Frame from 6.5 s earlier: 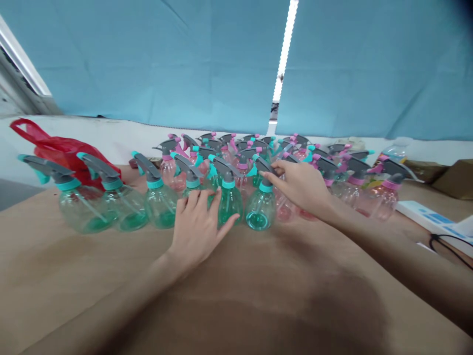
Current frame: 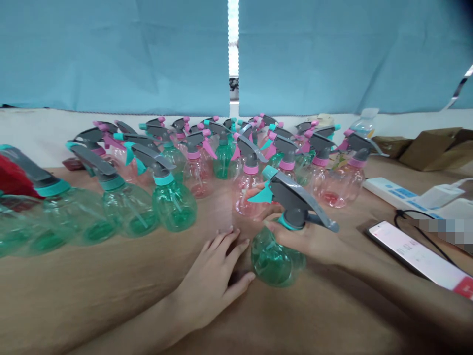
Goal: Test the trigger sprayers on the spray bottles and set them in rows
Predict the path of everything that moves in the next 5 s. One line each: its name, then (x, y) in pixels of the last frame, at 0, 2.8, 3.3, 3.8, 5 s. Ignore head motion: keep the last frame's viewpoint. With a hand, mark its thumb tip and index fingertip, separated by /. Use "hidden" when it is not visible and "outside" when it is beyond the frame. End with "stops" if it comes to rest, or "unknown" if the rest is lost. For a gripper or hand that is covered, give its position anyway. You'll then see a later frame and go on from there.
right hand: (269, 221)/(255, 210) (273, 228)/(263, 232) unknown

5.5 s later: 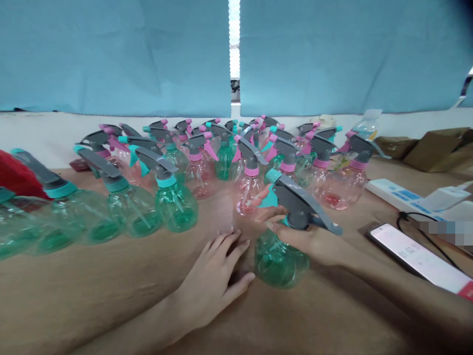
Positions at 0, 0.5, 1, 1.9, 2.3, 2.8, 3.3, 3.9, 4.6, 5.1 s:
green spray bottle: (285, 244) (283, 239) (283, 240) (218, 200) (215, 192) stops
pink spray bottle: (250, 184) (250, 184) (250, 184) (250, 184) (250, 184) (250, 184) (252, 198) (318, 271) (310, 246) (296, 242)
left hand: (251, 276)/(250, 244) (249, 272)/(248, 244) (237, 276)/(238, 246) (200, 276)/(206, 253) (200, 275)/(207, 251) (213, 273)/(221, 253) (243, 263)/(244, 234) (324, 317)/(299, 241) (263, 292)/(257, 236) (257, 284)/(253, 246)
right hand: (269, 223)/(261, 234) (261, 226)/(254, 203) (277, 262)/(285, 210) (206, 212)/(221, 190) (202, 202)/(221, 176) (260, 197)/(270, 183) (245, 205)/(259, 186) (305, 267)/(288, 218) (286, 217)/(290, 219) (277, 212)/(291, 224)

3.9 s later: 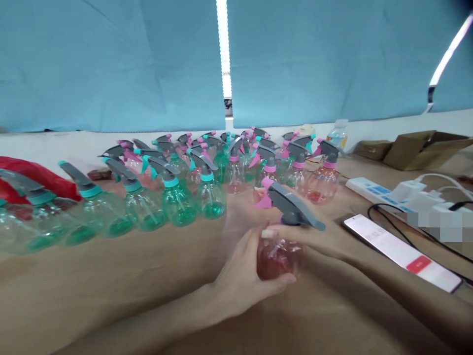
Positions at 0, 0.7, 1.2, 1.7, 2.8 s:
pink spray bottle: (282, 242) (275, 223) (264, 220) (267, 222) (272, 226)
left hand: (291, 279)/(274, 225) (250, 271)/(246, 227) (245, 265)/(243, 236) stops
right hand: (266, 233)/(260, 204) (258, 203)/(264, 206) (251, 199)/(263, 209) (251, 205)/(260, 207) (260, 214)/(259, 216)

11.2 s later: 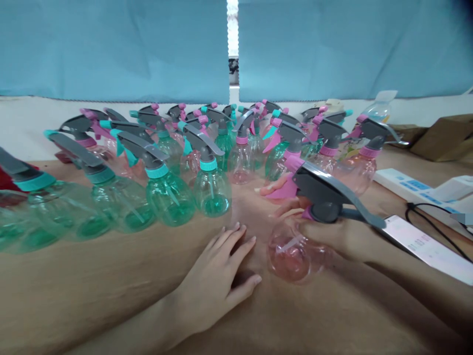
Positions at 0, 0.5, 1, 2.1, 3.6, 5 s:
pink spray bottle: (302, 233) (303, 234) (304, 244) (254, 186) (253, 172) (253, 172)
pink spray bottle: (283, 173) (283, 173) (283, 173) (283, 173) (288, 170) (305, 232)
left hand: (258, 280)/(256, 242) (258, 278)/(255, 241) (257, 276)/(255, 241) (256, 276)/(253, 242) (265, 251)/(271, 236) (294, 268)/(278, 215)
right hand: (288, 221)/(287, 224) (282, 215)/(284, 211) (280, 216)/(294, 213) (253, 191)/(262, 169) (283, 177)/(294, 161) (311, 247)/(303, 202)

